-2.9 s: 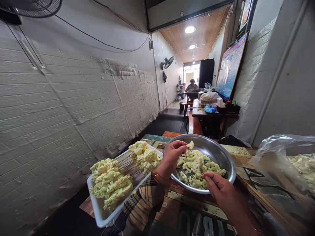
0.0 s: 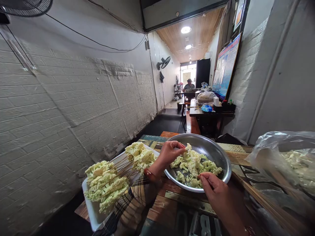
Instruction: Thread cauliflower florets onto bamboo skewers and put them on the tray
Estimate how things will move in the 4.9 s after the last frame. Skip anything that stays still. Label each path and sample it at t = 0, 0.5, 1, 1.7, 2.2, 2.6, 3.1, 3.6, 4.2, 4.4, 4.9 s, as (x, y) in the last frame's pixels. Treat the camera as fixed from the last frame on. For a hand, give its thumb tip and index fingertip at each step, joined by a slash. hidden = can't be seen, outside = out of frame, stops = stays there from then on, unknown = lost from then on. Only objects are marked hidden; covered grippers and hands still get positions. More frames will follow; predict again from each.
small cauliflower floret: (188, 147) (189, 147) (190, 147) (192, 149) (192, 149) (194, 147) (195, 147) (196, 147) (197, 146) (197, 145) (191, 148)
left hand: (186, 150)/(185, 152) (187, 150)/(187, 153) (189, 145)/(188, 148) (193, 146)/(188, 152) (194, 147)/(190, 152) (191, 148)/(188, 149) (194, 149)/(190, 149) (195, 152)/(190, 151) (191, 147)/(191, 148) (186, 143)/(187, 143) (186, 148)/(188, 152)

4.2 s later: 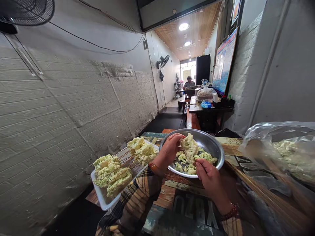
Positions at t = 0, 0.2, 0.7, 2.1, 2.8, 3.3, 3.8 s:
bamboo skewer loaded with cauliflower: (190, 149) (191, 149) (188, 151) (184, 154) (180, 160) (155, 165) (137, 151)
small cauliflower floret: (190, 137) (191, 137) (185, 140) (182, 143) (179, 151) (159, 163) hidden
left hand: (184, 137)/(185, 139) (180, 134)/(181, 135) (179, 138)/(181, 142) (170, 149)/(171, 150) (166, 188)/(169, 194) (131, 191)/(134, 195) (113, 164)/(117, 166)

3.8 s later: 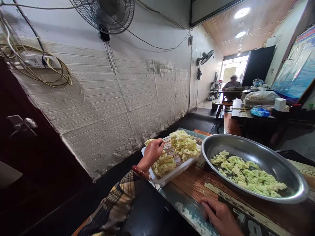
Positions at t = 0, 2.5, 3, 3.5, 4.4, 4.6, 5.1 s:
thin bamboo skewer: hidden hidden hidden hidden hidden (246, 200) (282, 181)
left hand: (163, 144)/(165, 147) (243, 234)/(248, 234) outside/(249, 230) (242, 230)/(250, 231) (245, 223)/(245, 232) (234, 191)/(233, 195) (236, 157)/(238, 158)

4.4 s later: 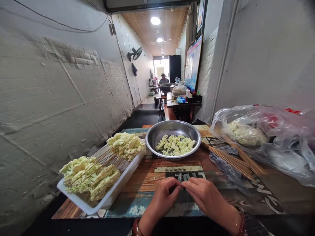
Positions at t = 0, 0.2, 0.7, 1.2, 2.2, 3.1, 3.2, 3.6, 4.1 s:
thin bamboo skewer: hidden (177, 170) (191, 144) (191, 145) (186, 147) (178, 150) stops
left hand: (180, 187)/(182, 193) (170, 169)/(171, 172) (170, 141)/(172, 141) unknown
right hand: (188, 189)/(182, 190) (188, 168)/(184, 170) (188, 132)/(187, 134) (189, 132)/(187, 135) (181, 145)/(178, 148) (177, 153)/(171, 146) (177, 153)/(171, 146) (178, 153)/(171, 147) (178, 151)/(172, 149)

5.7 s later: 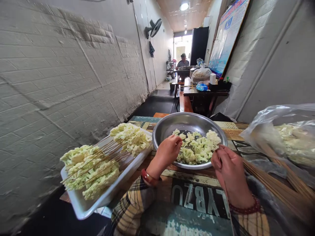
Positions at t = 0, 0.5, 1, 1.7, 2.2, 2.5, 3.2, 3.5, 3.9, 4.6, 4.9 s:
thin bamboo skewer: (221, 167) (227, 173) (241, 213) outside outside (221, 226) (219, 216) (234, 200) (250, 231) (229, 228) (235, 224)
long-stemmed cauliflower floret: (213, 139) (219, 147) (228, 176) outside (249, 194) (200, 174) (199, 175) (215, 163) (238, 168) (229, 175) (216, 179)
pale cauliflower floret: hidden hidden hidden (186, 206) (182, 196) (189, 195) (197, 195) (187, 193) (195, 188) (202, 197) (184, 187)
left hand: (182, 143)/(185, 145) (185, 150)/(187, 152) (187, 160)/(188, 162) (196, 212)/(193, 191) (192, 198)/(183, 195) (192, 205)/(193, 201) (195, 202)/(193, 208) (192, 202)/(191, 205) (196, 199)/(200, 195) (216, 218)/(210, 194) (191, 194)/(191, 190)
right hand: (216, 147)/(217, 156) (218, 152)/(212, 160) unknown

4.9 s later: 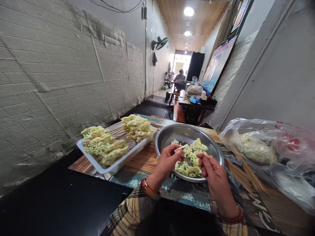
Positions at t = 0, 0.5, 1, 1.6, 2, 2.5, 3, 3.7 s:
thin bamboo skewer: (206, 167) (207, 169) (196, 170) (194, 168) (195, 168) (196, 168) (192, 167) (192, 167)
long-stemmed cauliflower floret: (199, 147) (199, 156) (185, 164) (184, 161) (186, 160) stops
left hand: (185, 150)/(184, 152) (181, 147)/(180, 150) (182, 150)/(180, 148) (183, 148)/(183, 146) (181, 148)/(184, 147) (181, 147)/(180, 144) (181, 147)/(180, 146) (181, 148)/(179, 148)
right hand: (203, 158)/(198, 156) (199, 163)/(196, 161) (194, 168)/(190, 168) (192, 168)/(188, 169) (193, 167)/(188, 168) (195, 170)/(191, 169) (192, 170)/(188, 168) (193, 168)/(188, 168)

